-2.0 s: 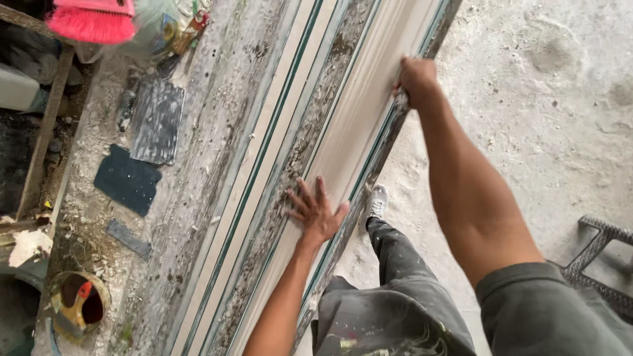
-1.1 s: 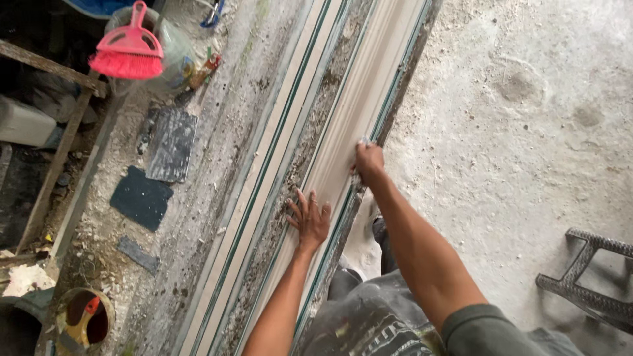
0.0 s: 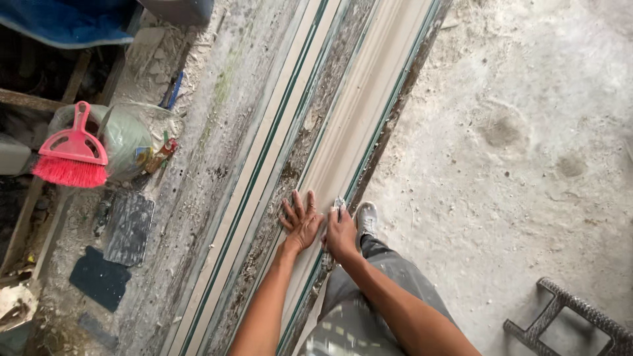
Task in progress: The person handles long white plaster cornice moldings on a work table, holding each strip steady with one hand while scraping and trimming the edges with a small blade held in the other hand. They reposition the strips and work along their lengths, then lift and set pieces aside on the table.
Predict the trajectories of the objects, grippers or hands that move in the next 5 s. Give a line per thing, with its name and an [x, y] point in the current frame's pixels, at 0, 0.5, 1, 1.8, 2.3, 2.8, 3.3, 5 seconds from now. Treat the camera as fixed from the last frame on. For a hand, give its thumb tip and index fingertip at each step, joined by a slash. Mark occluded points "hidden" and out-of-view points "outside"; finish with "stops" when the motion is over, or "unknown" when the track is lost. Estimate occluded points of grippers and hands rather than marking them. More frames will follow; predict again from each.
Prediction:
small plaster-covered utility knife: [335, 220] [367, 147] [353, 183] outside [378, 130] [396, 92] [397, 82] outside
left hand: [326, 215]/[310, 190] [327, 209]/[314, 184] [322, 204]/[314, 184] [362, 138]/[348, 119] [359, 118]/[352, 105] [363, 112]/[356, 100] [364, 113]/[352, 100] [401, 32]/[377, 25]
right hand: [334, 198]/[337, 197] [361, 125]/[361, 137] [349, 163]/[347, 176] outside [376, 102]/[378, 115] [386, 72]/[392, 83] [394, 58]/[391, 72] outside

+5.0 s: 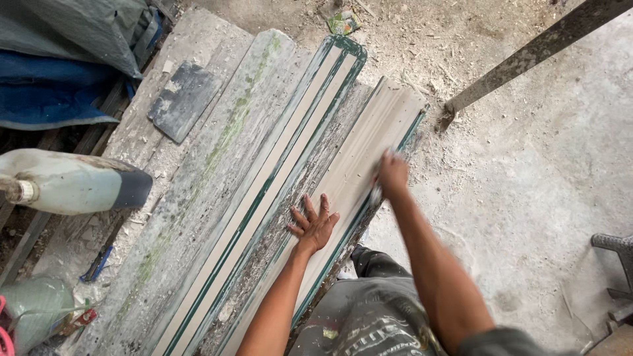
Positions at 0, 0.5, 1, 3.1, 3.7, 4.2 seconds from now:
small plaster-covered utility knife: [383, 175] [407, 136] [397, 151] [452, 140] [398, 174] [424, 160]
left hand: [340, 216]/[323, 195] [339, 219]/[320, 197] [336, 225]/[317, 202] [334, 213]/[318, 192] [346, 275]/[330, 268] [401, 335]/[396, 339]
right hand: [385, 147]/[380, 165] [407, 113]/[400, 124] [401, 122]/[393, 135] [437, 143]/[442, 142] [387, 162]/[381, 167] [398, 160]/[393, 158]

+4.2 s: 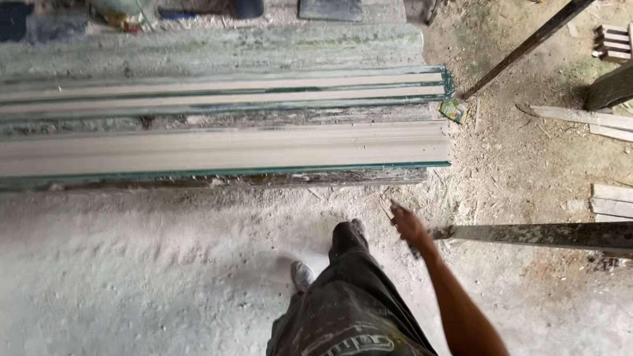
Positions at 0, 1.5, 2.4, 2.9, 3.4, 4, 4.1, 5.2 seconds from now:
small plaster-covered utility knife: [405, 227] [363, 165] [329, 167] [399, 166] [453, 199] [431, 184] [428, 184] [352, 165]
left hand: [253, 313]/[246, 314] [314, 219]/[305, 217] [329, 186]/[318, 185] [336, 199]/[326, 196] [354, 204]/[344, 199] [349, 207]/[340, 202] [350, 206]/[341, 201] [326, 185]/[314, 182]
right hand: [392, 207]/[389, 206] [339, 173]/[340, 170] [306, 172]/[314, 175] [381, 173]/[382, 173] [447, 199]/[448, 198] [434, 189]/[425, 184] [429, 189]/[421, 185] [327, 169]/[329, 166]

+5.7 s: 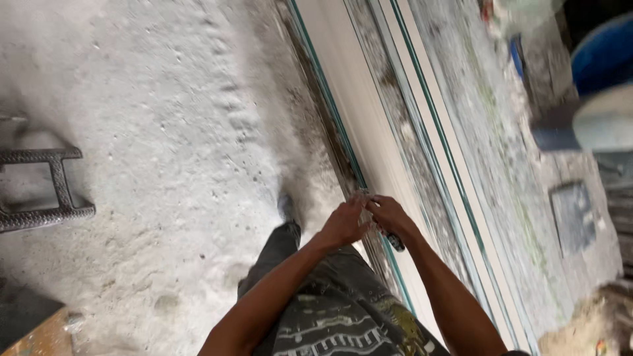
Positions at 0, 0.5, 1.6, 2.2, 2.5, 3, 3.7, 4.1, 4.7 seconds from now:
small plaster-covered utility knife: [381, 222] [342, 119] outside outside outside outside outside outside outside
left hand: [367, 225]/[366, 196] [330, 122]/[322, 88] outside outside outside outside outside unknown
right hand: [366, 200]/[364, 202] [326, 96]/[328, 109] outside outside outside outside outside outside outside

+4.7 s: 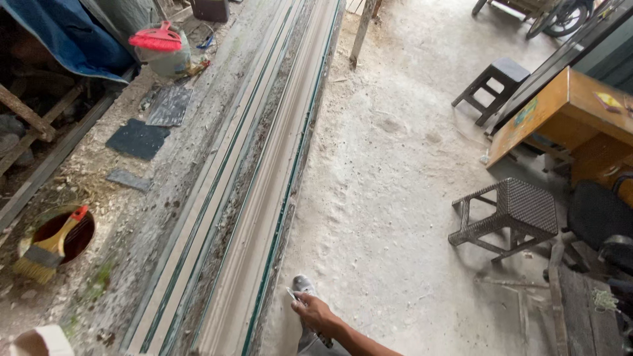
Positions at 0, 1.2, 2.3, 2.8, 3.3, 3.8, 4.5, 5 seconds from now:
small plaster-covered utility knife: [308, 313] [247, 334] [290, 178] [303, 131] [318, 87] [327, 52] [340, 4] outside
left hand: [218, 344]/[210, 352] outside [272, 229]/[262, 220] [296, 170]/[285, 159] [306, 117]/[294, 109] [313, 77]/[299, 70] [320, 33]/[305, 31] [316, 30]/[299, 38]
right hand: [293, 304]/[294, 295] [239, 329]/[245, 324] [282, 161]/[282, 167] [295, 117]/[295, 125] [310, 75]/[310, 81] [320, 41]/[320, 46] outside/[333, 3] outside/[311, 1]

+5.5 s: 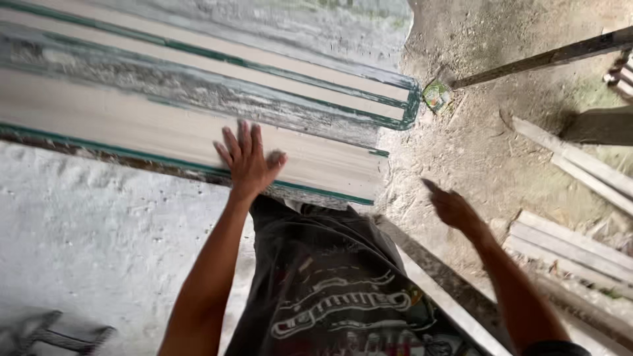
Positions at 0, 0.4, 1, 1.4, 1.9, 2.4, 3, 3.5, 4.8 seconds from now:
small plaster-covered utility knife: [440, 197] [395, 159] [372, 146] [377, 146] [353, 138] [319, 129] [362, 135] [245, 102] [291, 105]
left hand: [285, 155]/[256, 125] [274, 157]/[235, 132] [282, 155]/[239, 122] [283, 156]/[238, 121] [266, 136]/[213, 113] [263, 140]/[198, 121] [269, 142]/[209, 120] stops
right hand: [429, 199]/[420, 182] [392, 166]/[394, 154] [360, 149]/[359, 141] [371, 152]/[369, 143] [325, 138]/[326, 127] [288, 126]/[296, 118] [335, 138]/[337, 126] [206, 102]/[219, 91] [264, 92]/[281, 104]

